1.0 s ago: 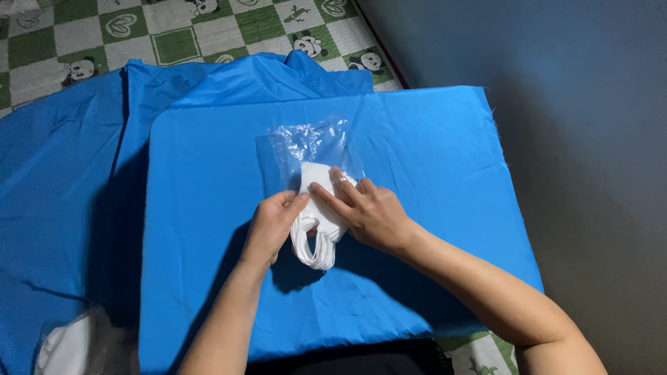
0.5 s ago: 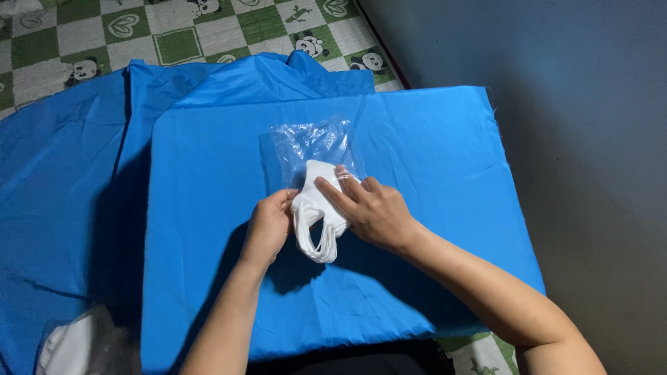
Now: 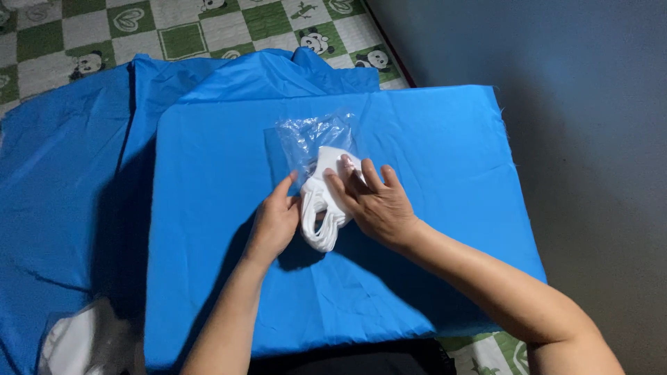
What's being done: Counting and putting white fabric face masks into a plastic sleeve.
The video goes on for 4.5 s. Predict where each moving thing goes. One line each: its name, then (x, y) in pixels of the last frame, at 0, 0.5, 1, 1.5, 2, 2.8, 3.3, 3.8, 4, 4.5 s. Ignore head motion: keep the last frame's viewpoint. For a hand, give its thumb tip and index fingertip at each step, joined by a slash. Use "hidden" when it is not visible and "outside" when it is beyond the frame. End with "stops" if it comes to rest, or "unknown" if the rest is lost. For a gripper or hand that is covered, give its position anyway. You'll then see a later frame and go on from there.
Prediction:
stack of white face masks: (331, 193) (324, 175) (330, 180) (332, 182) (334, 180) (327, 153) (300, 143) (307, 149) stops
clear plastic sleeve: (320, 154) (312, 151) (319, 151) (320, 151) (322, 149) (316, 140) (303, 153) (307, 162) stops
left hand: (302, 201)/(295, 175) (296, 199)/(278, 155) (298, 191)/(288, 153) (296, 184)/(299, 151) (308, 185)/(306, 169) (296, 196)/(293, 164) (299, 206)/(268, 157) (287, 198)/(265, 171) (283, 181)/(283, 178) (311, 184)/(290, 150)
right hand: (352, 185)/(329, 173) (338, 169)/(303, 152) (336, 181)/(314, 162) (344, 185)/(312, 169) (332, 186)/(316, 163) (333, 164)/(306, 139) (302, 167)/(269, 138) (337, 182)/(311, 150) (342, 194)/(326, 161) (345, 196)/(327, 163)

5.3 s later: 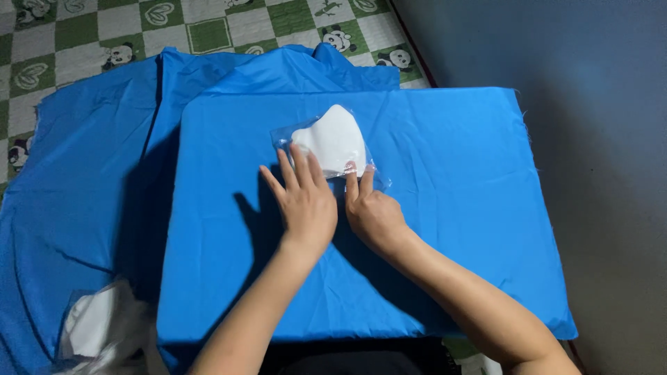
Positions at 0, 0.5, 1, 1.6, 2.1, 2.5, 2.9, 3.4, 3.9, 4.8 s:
stack of white face masks: (330, 144) (332, 144) (339, 145) (342, 148) (342, 154) stops
clear plastic sleeve: (328, 153) (327, 150) (335, 151) (338, 155) (340, 166) (345, 166) (343, 165) (344, 167) (345, 168) (342, 159)
left hand: (315, 180)/(311, 155) (328, 172)/(329, 139) (335, 164)/(339, 149) (325, 186)/(324, 150) (331, 198)/(316, 150) (328, 184)/(323, 148) (332, 191)/(335, 157) (328, 190)/(336, 162) (325, 194)/(331, 187) (322, 186)/(318, 183)
right hand: (354, 189)/(353, 161) (352, 180)/(351, 152) (351, 176)/(345, 143) (358, 183)/(347, 154) (338, 236)/(326, 208) (337, 248)/(334, 212) (357, 225)/(346, 201) (366, 238)/(360, 196) (380, 214)/(362, 194) (381, 177)/(382, 172)

